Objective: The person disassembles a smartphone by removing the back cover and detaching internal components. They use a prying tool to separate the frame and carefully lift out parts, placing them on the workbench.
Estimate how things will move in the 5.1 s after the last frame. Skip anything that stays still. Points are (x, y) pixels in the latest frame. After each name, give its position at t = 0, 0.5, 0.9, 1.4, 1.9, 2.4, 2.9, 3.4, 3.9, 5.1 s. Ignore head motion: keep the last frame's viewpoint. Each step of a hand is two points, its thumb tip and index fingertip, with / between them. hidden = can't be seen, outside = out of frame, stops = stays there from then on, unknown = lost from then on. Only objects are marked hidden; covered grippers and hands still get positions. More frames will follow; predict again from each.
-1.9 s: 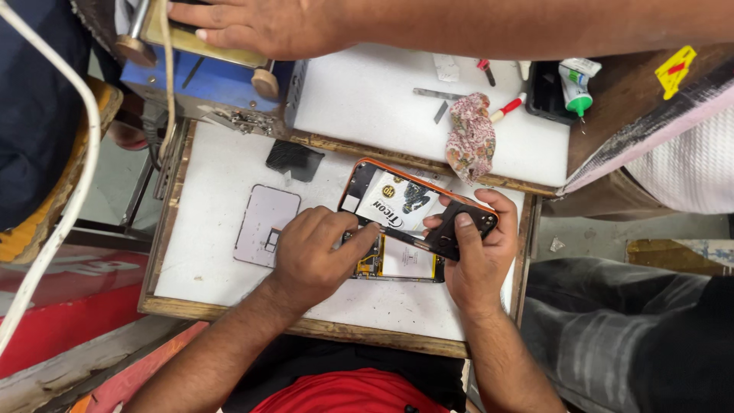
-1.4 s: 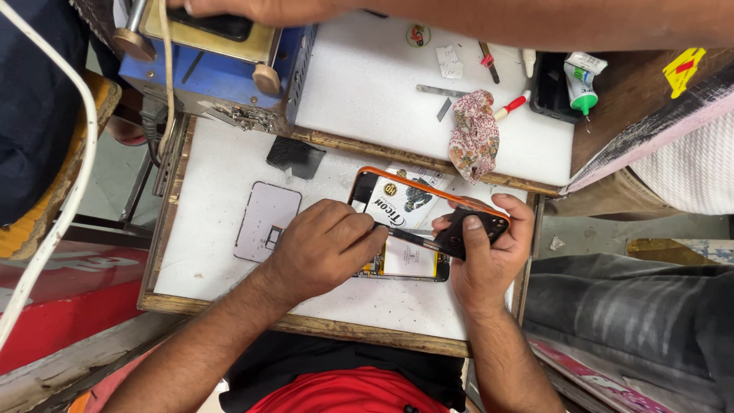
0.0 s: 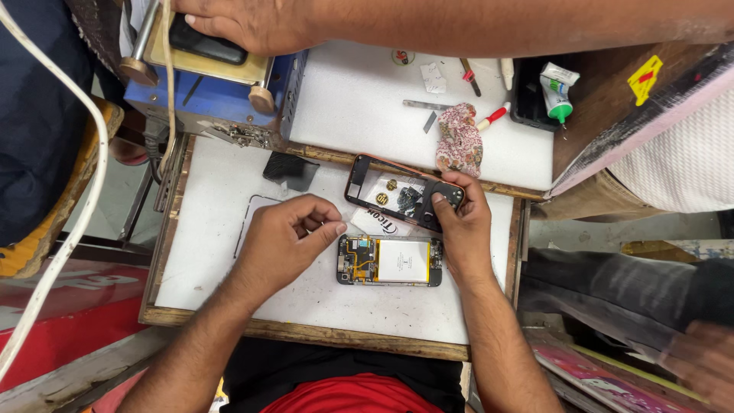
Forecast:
thin clear adhesive strip: (349, 225) (365, 242) (374, 247) (378, 263) hidden hidden hidden hidden (305, 274) (294, 273)
left hand: (341, 228)/(337, 223) (363, 255)/(357, 254) (373, 260)/(366, 259) (377, 270)/(372, 260) (389, 334)/(394, 320) (404, 377)/(410, 370) (360, 380)/(363, 378) (297, 287)/(294, 282) (296, 278)/(294, 276) (287, 274)/(284, 272)
right hand: (435, 196)/(443, 176) (432, 195)/(463, 170) (425, 200)/(461, 171) (386, 261)/(386, 258) (474, 242)/(437, 227) (541, 226)/(509, 223) (519, 230)/(491, 227) (420, 186)/(412, 174) outside outside

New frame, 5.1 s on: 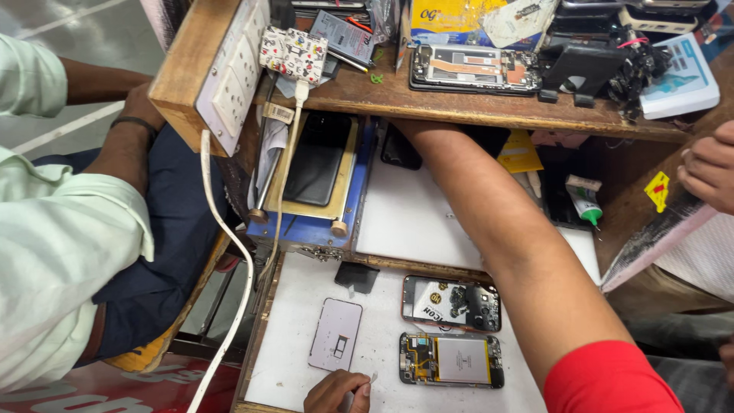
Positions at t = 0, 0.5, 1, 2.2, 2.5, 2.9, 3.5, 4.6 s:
orange and black phone frame: (451, 303) (451, 303) (451, 303) (451, 303) (451, 303) (451, 303) (451, 303) (472, 326)
thin clear adhesive strip: (373, 379) (389, 386) (438, 397) (481, 398) outside (486, 399) (485, 400) hidden
left hand: (366, 379)/(364, 377) (382, 390)/(380, 386) (428, 405)/(431, 400) outside outside (455, 409)/(457, 400) (458, 405)/(460, 393) (424, 339)/(425, 336)
right hand: (371, 97)/(369, 88) (487, 218)/(489, 208) (502, 357)/(493, 336) (508, 403)/(499, 389) (500, 412)/(491, 396) outside/(526, 394) (524, 407)/(513, 395) (539, 349)/(516, 338)

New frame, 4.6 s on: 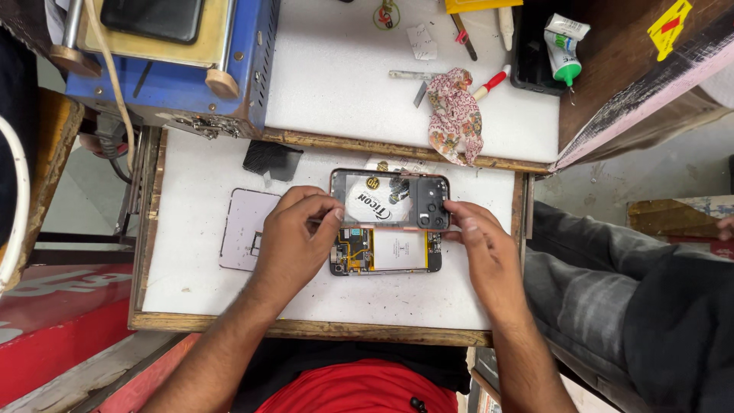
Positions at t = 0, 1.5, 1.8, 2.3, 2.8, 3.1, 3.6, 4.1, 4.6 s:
orange and black phone frame: (390, 200) (403, 218) (401, 213) (395, 221) (394, 230) (394, 236) (395, 223) (383, 223) (402, 200)
left hand: (339, 213)/(341, 210) (353, 234)/(363, 237) (353, 230)/(362, 236) (341, 236)/(361, 239) (344, 240)/(369, 243) (341, 245)/(365, 244) (353, 280)/(357, 269) (414, 265)/(409, 251) (372, 256)/(379, 258)
right hand: (467, 218)/(446, 207) (503, 267)/(441, 228) (495, 260)/(437, 223) (470, 274)/(431, 235) (456, 287)/(428, 246) (447, 292)/(428, 253) (467, 254)/(432, 231) (416, 268)/(422, 230) (425, 246)/(440, 213)

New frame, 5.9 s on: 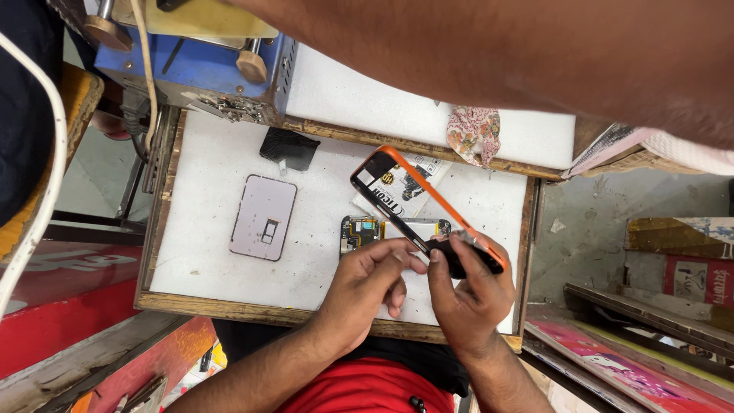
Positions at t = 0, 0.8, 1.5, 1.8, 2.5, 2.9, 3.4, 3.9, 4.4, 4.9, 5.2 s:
orange and black phone frame: (427, 213) (461, 209) (412, 245) (412, 245) (409, 251) (405, 254) (406, 253) (407, 255) (405, 254) (409, 260) (409, 262)
left hand: (401, 255)/(419, 256) (401, 186)/(399, 179) (405, 239)/(418, 218) (411, 229)/(416, 217) (416, 232)/(422, 222) (404, 236)/(412, 223) (416, 243)/(424, 226) (412, 231)/(409, 218) (409, 229)/(405, 225) (414, 234)/(412, 222) (413, 236)/(410, 226)
right hand: (437, 252)/(454, 236) (479, 259)/(508, 238) (439, 263)/(474, 205) (438, 267)/(474, 209) (437, 270)/(471, 209) (432, 273)/(465, 209) (435, 272)/(465, 207) (437, 269)/(468, 206) (435, 268)/(464, 206) (443, 261)/(472, 203) (436, 250)/(462, 192)

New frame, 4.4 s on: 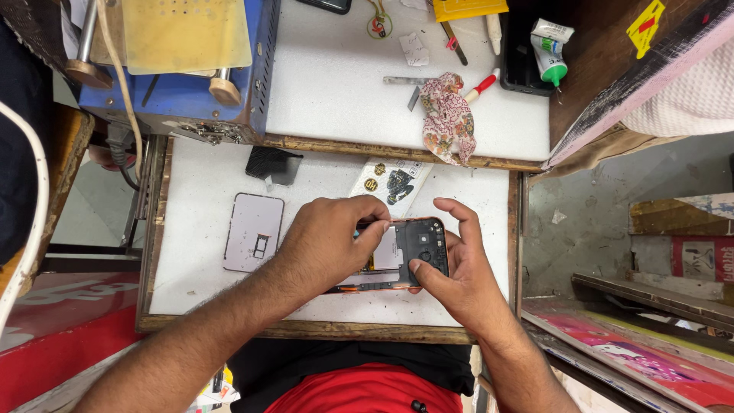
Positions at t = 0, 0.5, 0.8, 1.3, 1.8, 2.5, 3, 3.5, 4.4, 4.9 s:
orange and black phone frame: (383, 255) (387, 259) (388, 262) (394, 264) (434, 239) (433, 251) (435, 235) (437, 238) (421, 241) (425, 242)
left hand: (383, 229)/(380, 226) (388, 233)/(385, 223) (388, 235)/(385, 227) (390, 240)/(392, 227) (348, 204)/(349, 191) (375, 231)/(383, 225) (365, 207)/(374, 200) (369, 214)/(372, 211) (377, 217)/(392, 196) (424, 228)/(421, 222)
right hand: (414, 265)/(437, 202) (422, 257)/(444, 198) (413, 247)/(433, 188) (408, 235)/(419, 196) (469, 210)/(471, 180) (465, 219)/(469, 189) (468, 211)/(474, 183) (470, 212)/(476, 183) (447, 214)/(457, 184) (441, 222)/(458, 192)

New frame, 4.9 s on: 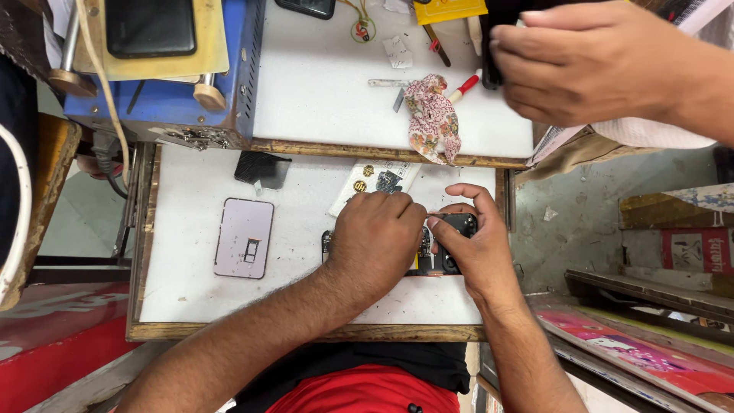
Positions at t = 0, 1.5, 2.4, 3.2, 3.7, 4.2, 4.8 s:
orange and black phone frame: (415, 244) (413, 254) (403, 251) (399, 227) (399, 229) (402, 226) (406, 221)
left hand: (413, 230)/(410, 224) (416, 231)/(405, 225) (387, 234)/(396, 224) (353, 262)/(355, 250) (354, 254)/(357, 245) (370, 269)/(361, 242) (354, 245)/(355, 230)
right hand: (431, 224)/(446, 193) (427, 231)/(436, 229) (421, 229)/(428, 208) (434, 214)/(449, 190) (435, 221)/(451, 198) (437, 218)/(455, 197) (438, 217)/(459, 199)

